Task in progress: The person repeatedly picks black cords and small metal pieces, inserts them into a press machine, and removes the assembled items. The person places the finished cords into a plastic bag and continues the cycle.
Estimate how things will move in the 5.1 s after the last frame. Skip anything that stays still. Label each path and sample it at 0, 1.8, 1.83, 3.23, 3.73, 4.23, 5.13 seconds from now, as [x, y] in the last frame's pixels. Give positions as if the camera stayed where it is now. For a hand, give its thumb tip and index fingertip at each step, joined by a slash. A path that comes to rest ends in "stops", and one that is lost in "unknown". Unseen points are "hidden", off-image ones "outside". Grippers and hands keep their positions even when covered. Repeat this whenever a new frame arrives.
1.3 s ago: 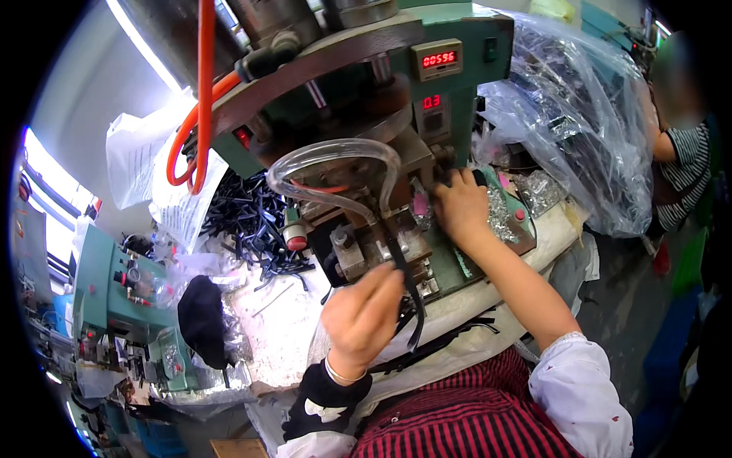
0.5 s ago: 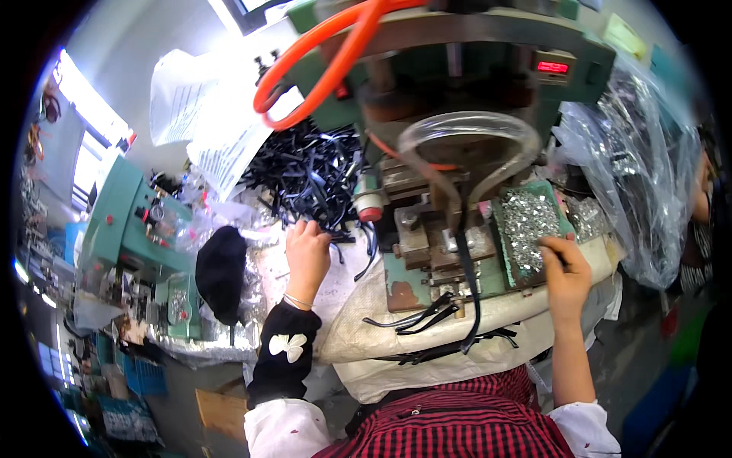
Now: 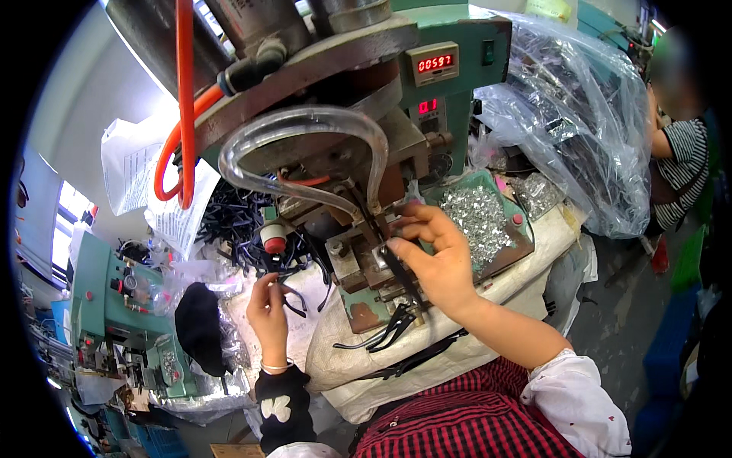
black plastic strip: [291, 300] [419, 299] [419, 299] hidden hidden hidden hidden
left hand: [278, 285]/[275, 274] [293, 297]/[291, 295] [295, 297]/[293, 294] [418, 295]/[416, 290] [283, 352]/[278, 349] [280, 283]/[280, 282] [284, 289]/[286, 289]
right hand: [393, 244]/[400, 211] [471, 229]/[472, 223] [477, 231]/[477, 224] [475, 220]/[484, 215] [480, 222]/[481, 216] [498, 233]/[497, 226] [407, 260]/[404, 223]

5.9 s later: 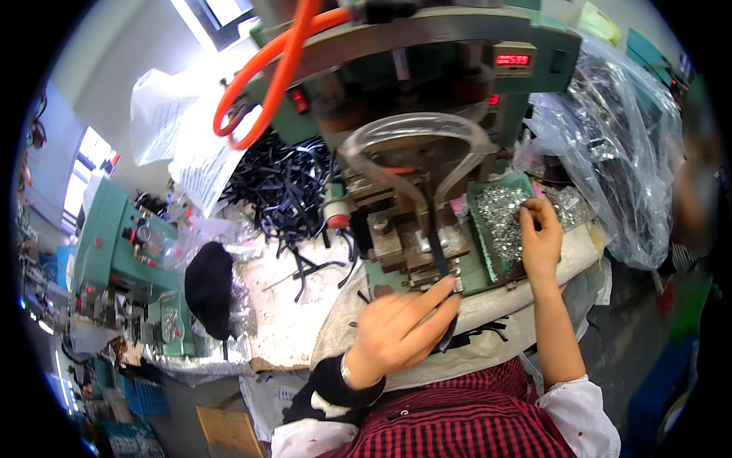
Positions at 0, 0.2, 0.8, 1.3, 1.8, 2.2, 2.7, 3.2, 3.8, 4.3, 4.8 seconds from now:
black plastic strip: hidden hidden hidden [309, 256] [439, 294] [447, 283] [443, 288] [443, 288] hidden hidden hidden
black plastic strip: hidden hidden hidden hidden hidden hidden hidden hidden [323, 246] [345, 315] hidden
left hand: [433, 311]/[443, 300] [288, 290]/[288, 284] [291, 247]/[290, 241] [309, 248]/[323, 250] [450, 307]/[453, 300] [460, 290]/[462, 288] [259, 257]/[251, 247] [292, 256]/[289, 250] [289, 251]/[310, 250] [335, 315]/[339, 310] [413, 362]/[410, 357]
right hand: [524, 212]/[526, 208] [524, 222]/[526, 214] [540, 251]/[541, 241] [440, 227]/[447, 205] [514, 235]/[518, 224] [517, 220]/[527, 216] [515, 217]/[520, 215] [532, 248]/[534, 238] [436, 228]/[447, 199] [539, 273]/[548, 259] [515, 247]/[522, 237]

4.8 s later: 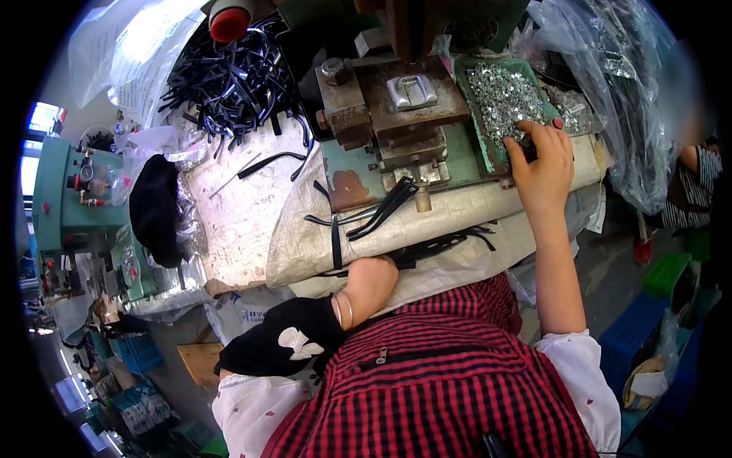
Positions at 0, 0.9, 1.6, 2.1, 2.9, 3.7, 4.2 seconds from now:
black plastic strip: [272, 158] [272, 158] [277, 157] [245, 208] [428, 150] [439, 165] [439, 165]
left hand: [385, 276]/[382, 269] [474, 246]/[479, 250] [255, 168]/[255, 166] [216, 214]/[218, 194] [433, 159]/[439, 151] [363, 286]/[361, 266] [270, 139]/[259, 146]
right hand: [512, 141]/[522, 130] [538, 113]/[538, 105] [421, 293]/[416, 288] [495, 243]/[490, 238] [518, 106]/[517, 100] [535, 138]/[533, 128] [428, 87]/[442, 55]

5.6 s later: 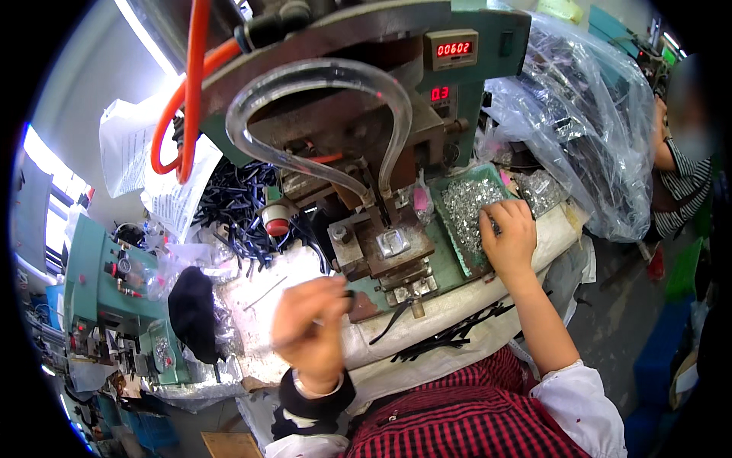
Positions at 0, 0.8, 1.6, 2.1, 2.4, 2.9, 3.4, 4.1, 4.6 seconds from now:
black plastic strip: [315, 321] [419, 287] [429, 291] [413, 283] hidden hidden hidden hidden hidden
black plastic strip: hidden hidden [268, 282] [269, 301] [331, 320] [408, 289] [412, 291] [412, 291] hidden
black plastic strip: hidden hidden hidden hidden hidden hidden hidden [268, 257] [246, 246]
left hand: [329, 296]/[336, 289] [382, 305]/[392, 296] [270, 275]/[261, 262] [281, 279]/[283, 269] [366, 277]/[358, 277] [419, 286]/[420, 284] [271, 255]/[270, 247] [280, 259]/[282, 253] [263, 231]/[266, 225]
right hand: [485, 214]/[489, 212] [468, 217]/[464, 208] [498, 238]/[498, 229] [398, 231]/[405, 202] [427, 252]/[425, 216] [484, 212]/[488, 211] [487, 215]/[489, 209] [443, 233]/[445, 222] [387, 231]/[385, 192]

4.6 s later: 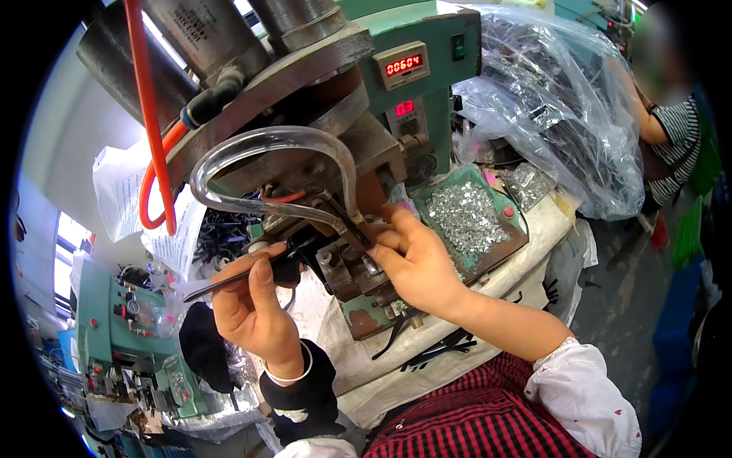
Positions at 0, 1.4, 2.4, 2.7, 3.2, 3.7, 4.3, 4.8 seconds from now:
black plastic strip: [242, 276] [250, 267] [415, 296] [415, 296] [415, 296] [408, 286] hidden hidden
black plastic strip: hidden hidden [283, 286] [283, 286] [291, 304] [254, 329] [395, 301] [372, 305]
left hand: [253, 262]/[256, 256] [262, 262]/[264, 257] [343, 317]/[337, 310] [282, 287]/[278, 283] [299, 297]/[297, 289] [277, 312]/[282, 305] [419, 302]/[416, 292] [384, 332]/[393, 318]
right hand: [374, 247]/[367, 210] [371, 257]/[380, 250] [487, 216]/[487, 212] [466, 221]/[465, 213] [482, 243]/[479, 233] [384, 243]/[387, 216] [475, 222]/[479, 215] [498, 210]/[501, 205]

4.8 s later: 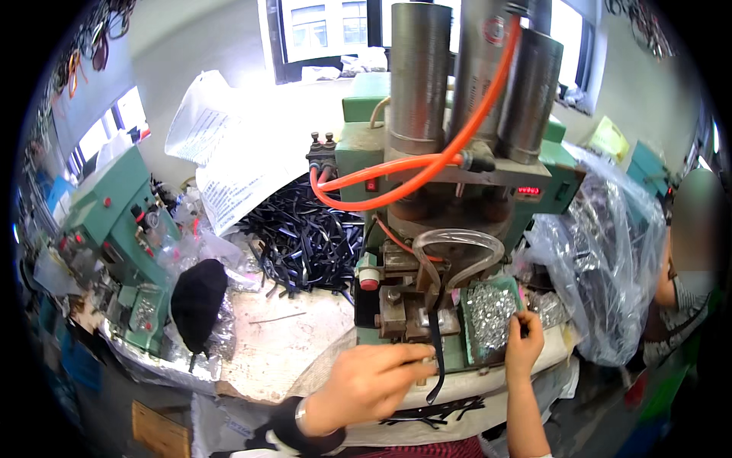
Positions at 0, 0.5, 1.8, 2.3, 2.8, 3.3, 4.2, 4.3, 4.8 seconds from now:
pile of black plastic strips: [304, 235] [304, 235] [304, 235] [310, 241] [309, 254] [324, 262] [311, 260] [312, 257] [309, 263]
left hand: [413, 375]/[429, 365] [478, 433]/[520, 409] [289, 276]/[282, 265] [298, 237]/[279, 238] [315, 302]/[305, 279] [286, 221]/[301, 200] [306, 279]/[315, 261] [315, 277]/[330, 257] [196, 185]/[186, 193]
right hand: [513, 319]/[516, 316] [494, 308]/[496, 303] [485, 317]/[487, 297] [492, 331]/[489, 323] [485, 324]/[482, 317] [489, 335]/[488, 331] [491, 332]/[491, 326] [492, 331]/[491, 327] [488, 337]/[487, 325]

